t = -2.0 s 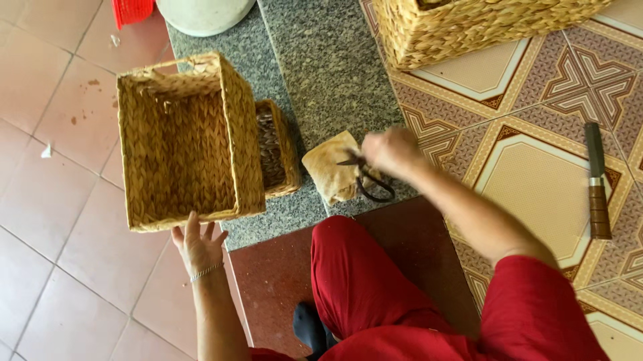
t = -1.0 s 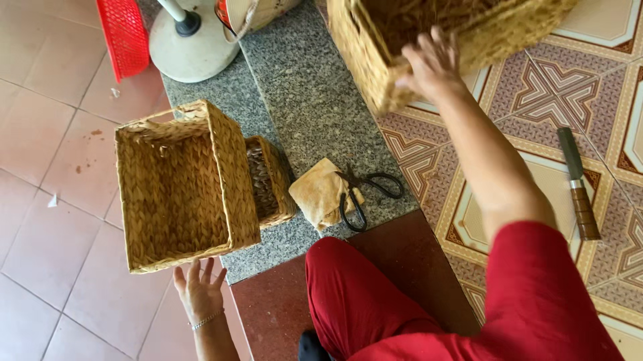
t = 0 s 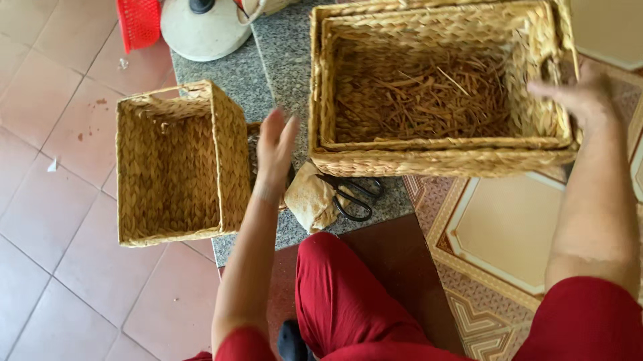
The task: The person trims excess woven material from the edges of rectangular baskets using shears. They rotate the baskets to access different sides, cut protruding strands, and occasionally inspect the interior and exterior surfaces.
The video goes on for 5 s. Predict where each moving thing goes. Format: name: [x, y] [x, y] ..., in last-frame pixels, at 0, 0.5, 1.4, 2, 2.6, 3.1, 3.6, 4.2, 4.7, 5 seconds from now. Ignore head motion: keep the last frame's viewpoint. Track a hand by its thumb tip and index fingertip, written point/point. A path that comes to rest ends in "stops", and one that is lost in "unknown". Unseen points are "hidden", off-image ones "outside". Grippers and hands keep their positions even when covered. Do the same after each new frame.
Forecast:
large woven rectangular basket: [442, 95] [463, 77] outside outside outside outside [199, 349] outside outside [184, 358]
medium woven rectangular basket: [439, 82] [457, 68] [80, 328] outside hidden hidden hidden hidden [155, 332] [191, 323]
pile of straw trimmings: [437, 100] [449, 84] [61, 308] outside hidden hidden hidden hidden outside outside
green twine bundle: hidden [402, 130] [104, 354] hidden hidden hidden hidden hidden hidden hidden
left hand: [294, 122]/[277, 110] [335, 98]/[323, 85] outside outside [195, 334]/[198, 339] outside outside outside outside outside
right hand: [529, 87]/[586, 57] [557, 89]/[573, 77] [199, 175]/[190, 163] [213, 301]/[212, 298] [193, 349]/[202, 352] [212, 284]/[226, 284] [200, 284]/[208, 275] [179, 246]/[187, 248] [183, 235]/[200, 231] [209, 243]/[228, 233]

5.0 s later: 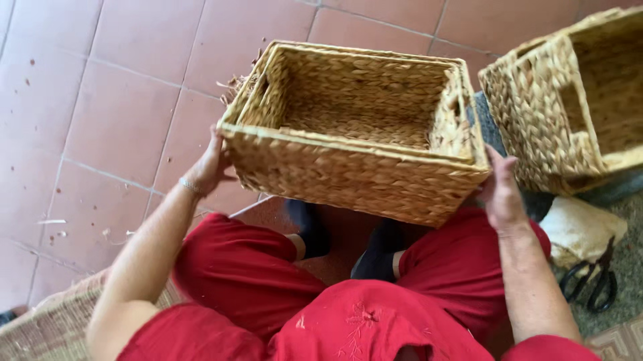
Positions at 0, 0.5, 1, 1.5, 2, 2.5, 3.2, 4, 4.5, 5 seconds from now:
large woven rectangular basket: [352, 145] [366, 145] [376, 140] [385, 140] [384, 144] [393, 146] stops
medium woven rectangular basket: [357, 103] [366, 128] [372, 137] [386, 135] [385, 139] [389, 139] stops
left hand: [212, 127]/[241, 133] [256, 177]/[266, 180] [282, 202]/[261, 208] [305, 143]/[281, 125] [289, 134]/[285, 132] [293, 143]/[289, 137] [295, 142]/[289, 123] [398, 198]/[387, 198] [401, 211]/[391, 205] [293, 129]/[273, 121]
right hand: [513, 159]/[480, 139] [475, 176]/[479, 148] [483, 181]/[495, 154] [470, 154]/[499, 141] [493, 141]/[496, 139] [493, 157]/[500, 143] [495, 150]/[494, 149] [515, 137]/[494, 130] [470, 131]/[489, 127] [480, 127]/[483, 132]

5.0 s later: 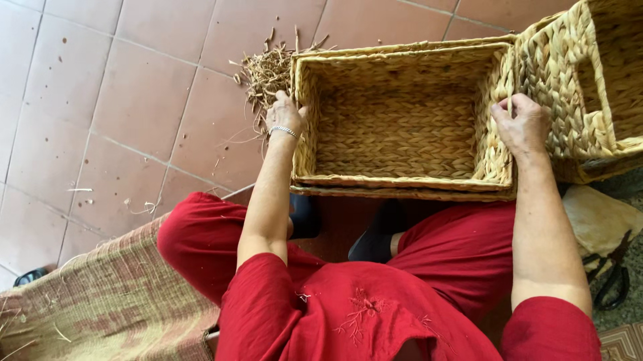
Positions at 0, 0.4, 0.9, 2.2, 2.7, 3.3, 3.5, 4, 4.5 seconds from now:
large woven rectangular basket: [404, 123] [402, 123] [399, 121] [408, 113] [405, 115] [401, 110] [404, 91] [464, 76] [356, 75]
medium woven rectangular basket: [402, 117] [400, 123] [397, 120] [402, 107] [401, 107] [399, 100] [393, 87] [353, 89] [279, 88]
left hand: [304, 109]/[284, 101] [297, 121]/[290, 115] [296, 118]/[294, 115] [294, 140]/[296, 133] [319, 128]/[301, 125] [293, 117]/[290, 124] [284, 116]/[288, 122] [311, 107]/[319, 103] [279, 97]/[293, 89]
right hand: [497, 107]/[500, 112] [500, 107]/[502, 109] [498, 107]/[505, 105] [366, 176]/[370, 173] [435, 128]/[425, 134] [506, 98]/[504, 99] [484, 98]/[498, 91] [371, 129]/[366, 73] [397, 99]/[404, 49]

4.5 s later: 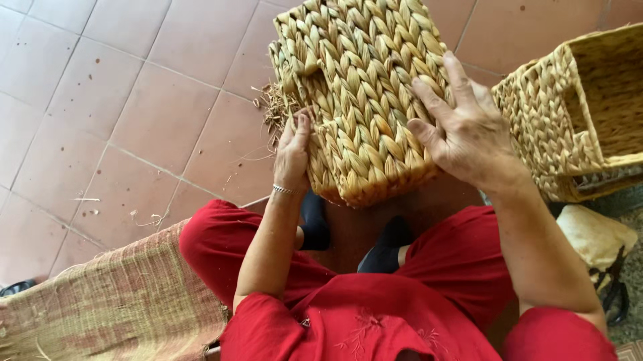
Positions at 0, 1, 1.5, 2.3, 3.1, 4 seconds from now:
large woven rectangular basket: [372, 100] [412, 152] [458, 176] [446, 192] [407, 146] [471, 86]
medium woven rectangular basket: [301, 105] [335, 192] [346, 161] [352, 193] [308, 169] [355, 97]
left hand: [299, 115]/[311, 109] [307, 109]/[332, 111] [376, 155]/[381, 170] [321, 172]/[343, 164] [324, 210]/[340, 215] [345, 59]/[348, 113]
right hand: [410, 123]/[417, 81] [469, 223]/[481, 185] [537, 167]/[600, 89] [526, 141]/[518, 113] [469, 175]/[505, 135] [543, 132]/[566, 85]

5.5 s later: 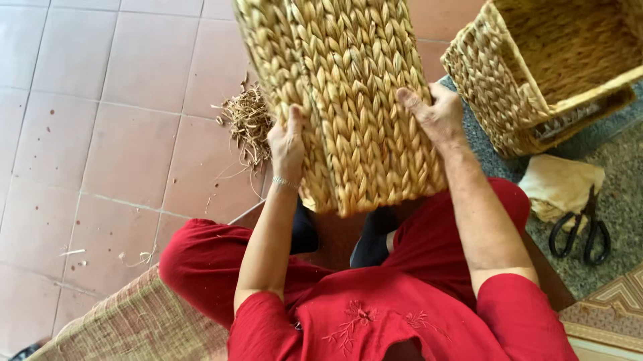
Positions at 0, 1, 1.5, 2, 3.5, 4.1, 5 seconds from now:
large woven rectangular basket: [372, 105] [328, 109] [346, 112] [342, 90] [295, 33] [357, 52] [357, 52]
medium woven rectangular basket: [286, 90] [290, 128] [309, 129] [305, 106] [236, 116] [248, 121] [288, 83]
left hand: [290, 110]/[306, 118] [297, 151]/[313, 164] [310, 135]/[311, 165] [309, 114]/[318, 132] [201, 148]/[223, 142] [189, 174]/[207, 169] [225, 106]/[244, 117]
right hand: [403, 96]/[414, 104] [366, 162]/[370, 117] [407, 123]/[411, 87] [402, 61]/[408, 47] [366, 59]/[363, 12] [439, 21]/[457, 3] [368, 118]/[354, 120]

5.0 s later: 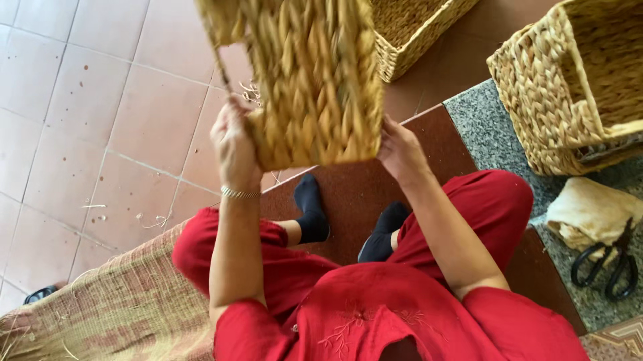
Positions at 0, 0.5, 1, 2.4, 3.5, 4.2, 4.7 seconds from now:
medium woven rectangular basket: [301, 75] [415, 93] [434, 111] [442, 151] [458, 139] [446, 141] [442, 141]
black metal shears: [610, 263] [610, 263] [610, 263] [586, 336] [583, 251] [500, 192] [490, 196]
left hand: [230, 100]/[251, 113] [352, 96]/[360, 110] [387, 116]/[402, 107] [392, 154]/[411, 134] [430, 134]/[436, 132] [422, 130]/[440, 127] [428, 134]/[444, 132]
right hand: [389, 116]/[373, 117] [474, 171]/[462, 162] [512, 223]/[509, 210] [555, 335]/[610, 346] [545, 273]/[607, 243] [483, 217]/[508, 171] [470, 213]/[492, 173]

